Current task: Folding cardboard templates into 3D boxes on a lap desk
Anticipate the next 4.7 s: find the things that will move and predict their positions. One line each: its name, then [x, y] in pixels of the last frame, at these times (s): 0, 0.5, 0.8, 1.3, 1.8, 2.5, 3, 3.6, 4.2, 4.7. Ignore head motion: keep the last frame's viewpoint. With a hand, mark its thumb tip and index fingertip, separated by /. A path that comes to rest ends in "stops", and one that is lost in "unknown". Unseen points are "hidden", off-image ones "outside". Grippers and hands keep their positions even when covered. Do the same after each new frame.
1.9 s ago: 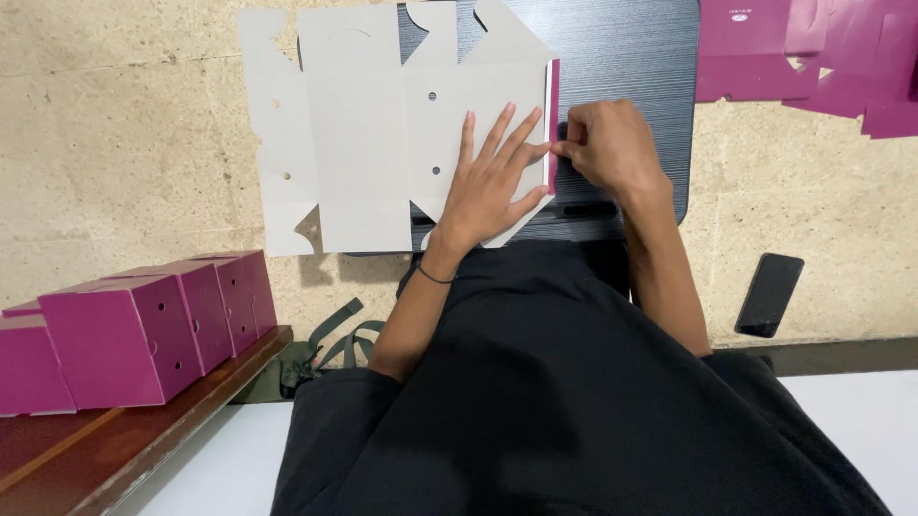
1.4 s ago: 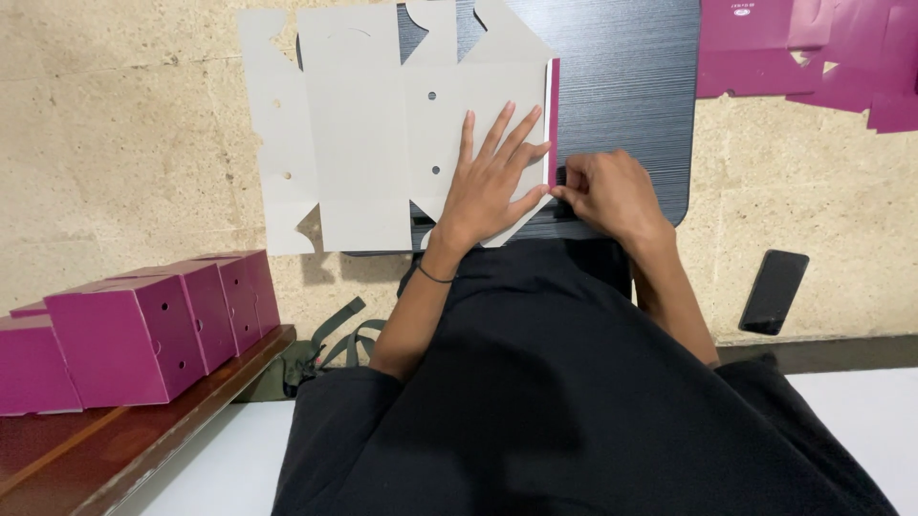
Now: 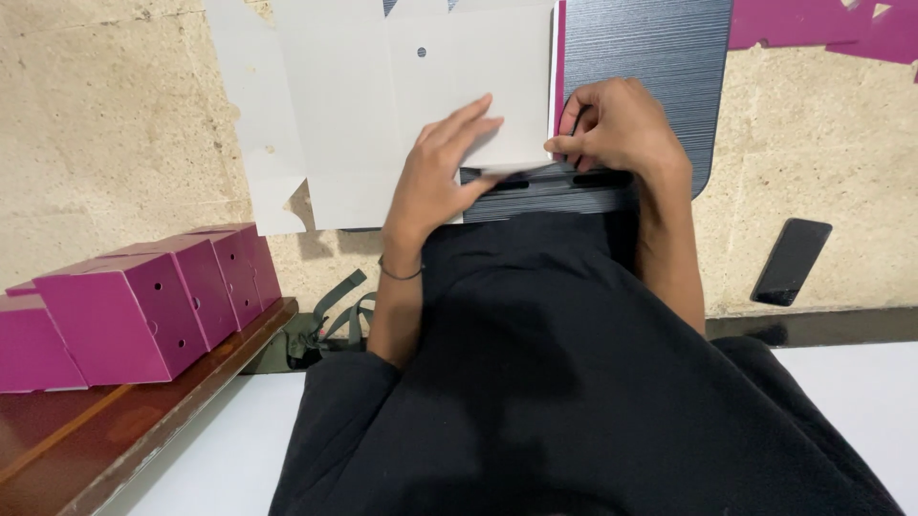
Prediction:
left hand: [509, 177]/[502, 120] [547, 149]/[494, 75] [513, 148]/[466, 78] [472, 159]/[461, 98] [494, 140]/[487, 6] [502, 151]/[490, 10] [492, 140]/[499, 45] [496, 141]/[500, 46] [504, 143]/[504, 41] [512, 127]/[506, 45]
right hand: [553, 155]/[566, 142] [549, 167]/[571, 149] [548, 161]/[577, 147] [559, 161]/[572, 128] [553, 169]/[554, 77] [563, 161]/[562, 74] [558, 167]/[553, 77] [491, 69]/[498, 13] [528, 67]/outside [528, 57]/outside

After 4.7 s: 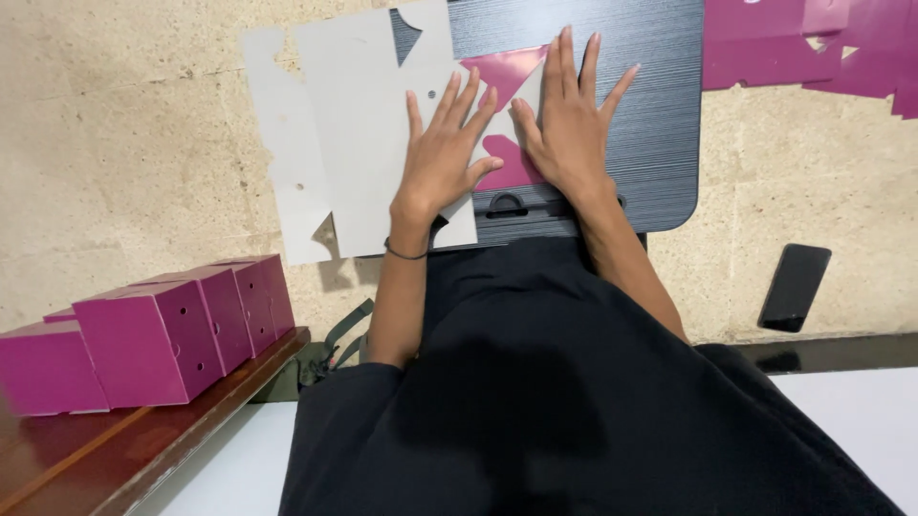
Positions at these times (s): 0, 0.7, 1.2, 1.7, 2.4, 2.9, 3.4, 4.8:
magenta and white cardboard box template: [409, 130] [456, 124] [455, 124] [455, 123] [458, 122] [458, 122] [461, 123] [495, 117]
left hand: [502, 161]/[494, 90] [516, 128]/[478, 53] [478, 114]/[434, 38] [479, 115]/[500, 48] [459, 149]/[480, 98] [489, 218]/[503, 163] [529, 168]/[464, 106] [469, 245]/[467, 192]
right hand: [514, 99]/[555, 42] [519, 107]/[527, 50] [517, 111]/[525, 53] [519, 110]/[524, 52] [520, 107]/[526, 50] [521, 107]/[527, 49] [521, 106]/[528, 50] [616, 87]/[620, 56]

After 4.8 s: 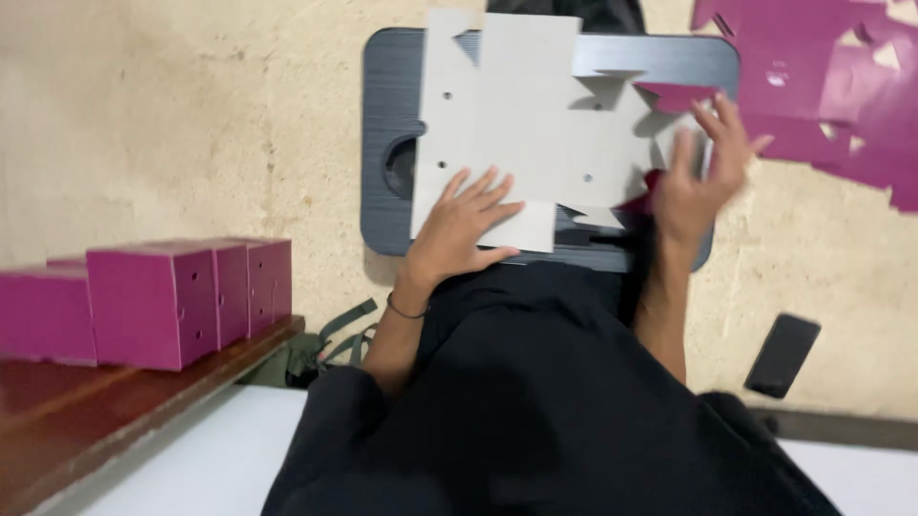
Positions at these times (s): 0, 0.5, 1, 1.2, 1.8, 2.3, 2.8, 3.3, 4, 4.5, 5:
magenta and white cardboard box template: [564, 139] [555, 148] [575, 135] [580, 138] [588, 143] [587, 145] [587, 147] [634, 139] [652, 135] [657, 133] [662, 144]
left hand: [513, 253]/[522, 203] [522, 185]/[510, 145] [539, 186]/[492, 125] [546, 189]/[486, 126] [500, 182]/[476, 128] [497, 189]/[459, 127] [545, 201]/[496, 113] [529, 231]/[515, 163] [509, 265]/[530, 173] [477, 231]/[531, 179] [526, 210]/[510, 207]
right hand: [682, 134]/[692, 107] [594, 219]/[606, 257] [566, 198]/[580, 187] [562, 200]/[579, 184] [560, 195]/[581, 178] [567, 204]/[583, 179] [559, 206]/[583, 182] [603, 207]/[629, 183] [571, 204]/[575, 190] [562, 205]/[579, 193] [569, 214]/[582, 200]

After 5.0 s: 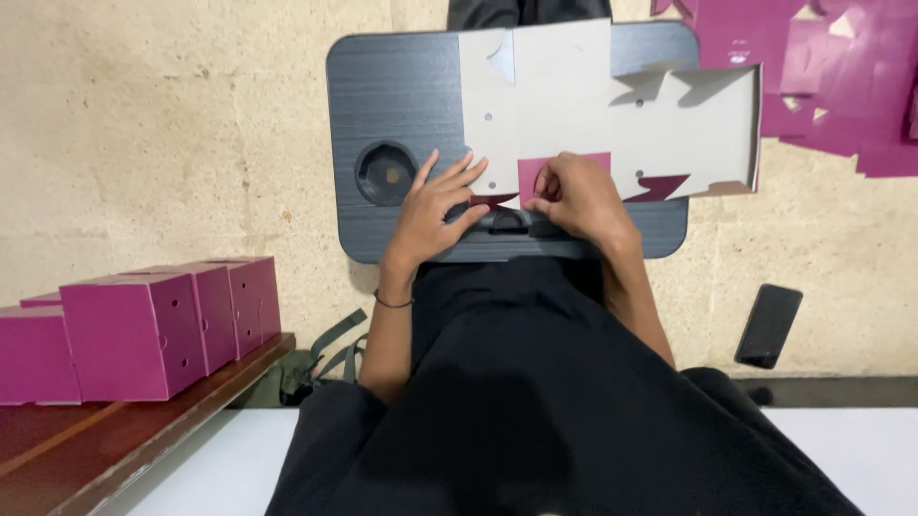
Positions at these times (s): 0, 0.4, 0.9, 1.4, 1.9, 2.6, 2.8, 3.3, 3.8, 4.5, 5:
magenta and white cardboard box template: [611, 136] [612, 132] [613, 134] [615, 131] [616, 124] [619, 123] [622, 121] [629, 92] [634, 92] [626, 119] [618, 112]
left hand: [491, 213]/[475, 212] [493, 194]/[476, 182] [491, 192]/[481, 148] [499, 191]/[488, 153] [511, 195]/[493, 142] [482, 195]/[499, 146] [487, 195]/[501, 143] [502, 175]/[492, 121] [485, 155]/[494, 112] [481, 163]/[477, 103] [498, 153]/[465, 65]
right hand: [533, 212]/[544, 198] [536, 210]/[545, 195] [534, 207]/[542, 190] [518, 208]/[536, 188] [510, 201]/[535, 185] [516, 198]/[540, 181] [515, 191]/[539, 176] [508, 169]/[536, 153] [513, 156]/[532, 148] [508, 176]/[535, 171] [504, 195]/[528, 177]

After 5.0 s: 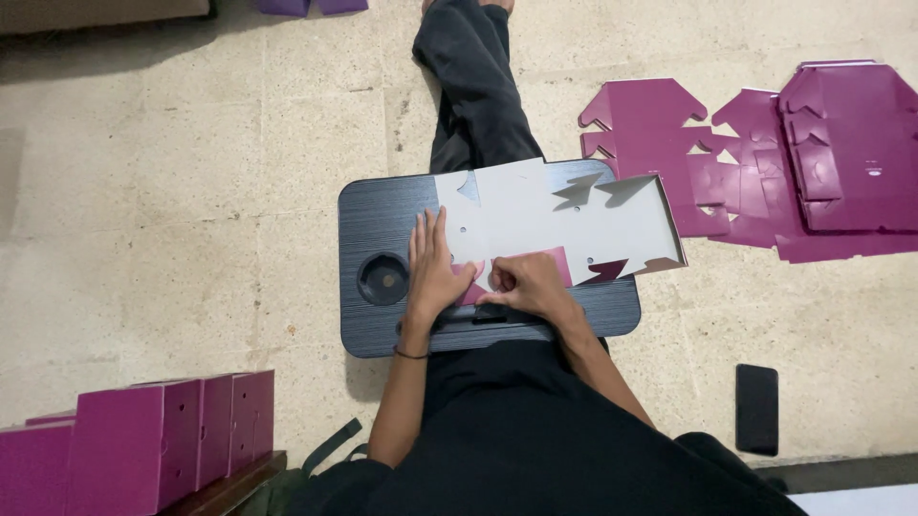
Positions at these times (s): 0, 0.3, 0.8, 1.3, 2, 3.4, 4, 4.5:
magenta and white cardboard box template: [558, 232] [557, 230] [552, 232] [553, 233] [572, 209] [516, 200] stops
left hand: [472, 269]/[442, 208] [465, 253]/[441, 198] [468, 250]/[446, 201] [472, 251]/[448, 204] [474, 249]/[448, 204] [462, 235]/[456, 225] [447, 236]/[458, 225] [446, 257]/[428, 227]
right hand: [480, 303]/[499, 287] [477, 301]/[499, 285] [477, 295]/[498, 282] [472, 288]/[494, 277] [485, 257]/[487, 223] [473, 273]/[475, 257] stops

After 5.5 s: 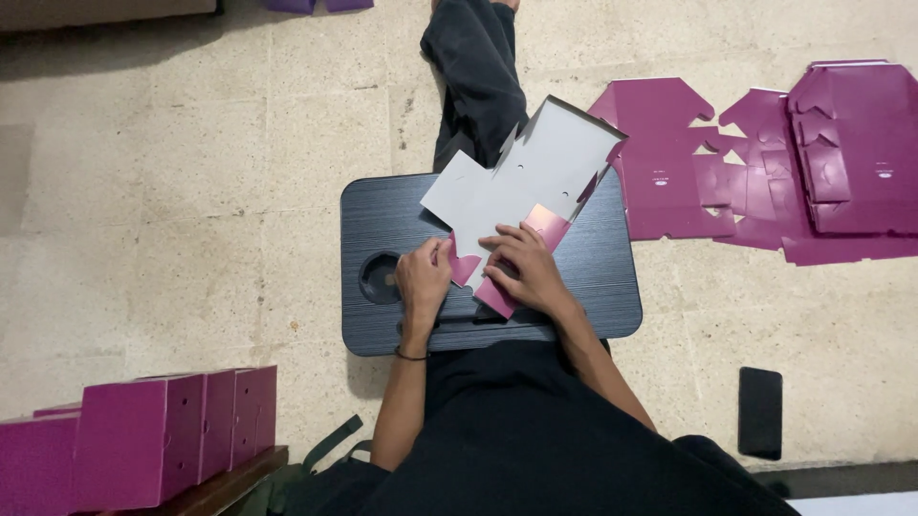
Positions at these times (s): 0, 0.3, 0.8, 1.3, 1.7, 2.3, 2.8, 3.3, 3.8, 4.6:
magenta and white cardboard box template: [522, 201] [520, 200] [491, 182] [424, 211] [421, 218] [402, 257] [395, 267] [396, 262] [400, 258] [429, 248]
left hand: [449, 241]/[447, 254] [446, 240]/[442, 258] [425, 236]/[431, 243] [455, 279]/[436, 281] [473, 287]/[462, 268] [495, 265]/[499, 287] [474, 270]/[488, 299] [482, 271]/[490, 300] [478, 273]/[497, 290] [501, 306]/[490, 270]
right hand: [482, 270]/[491, 269] [481, 270]/[490, 269] [478, 273]/[481, 256] [539, 237]/[535, 238] [527, 264]/[516, 260] [512, 267]/[491, 271] [492, 279]/[494, 306] [494, 276]/[494, 305] [508, 267]/[501, 294] [537, 259]/[545, 284]

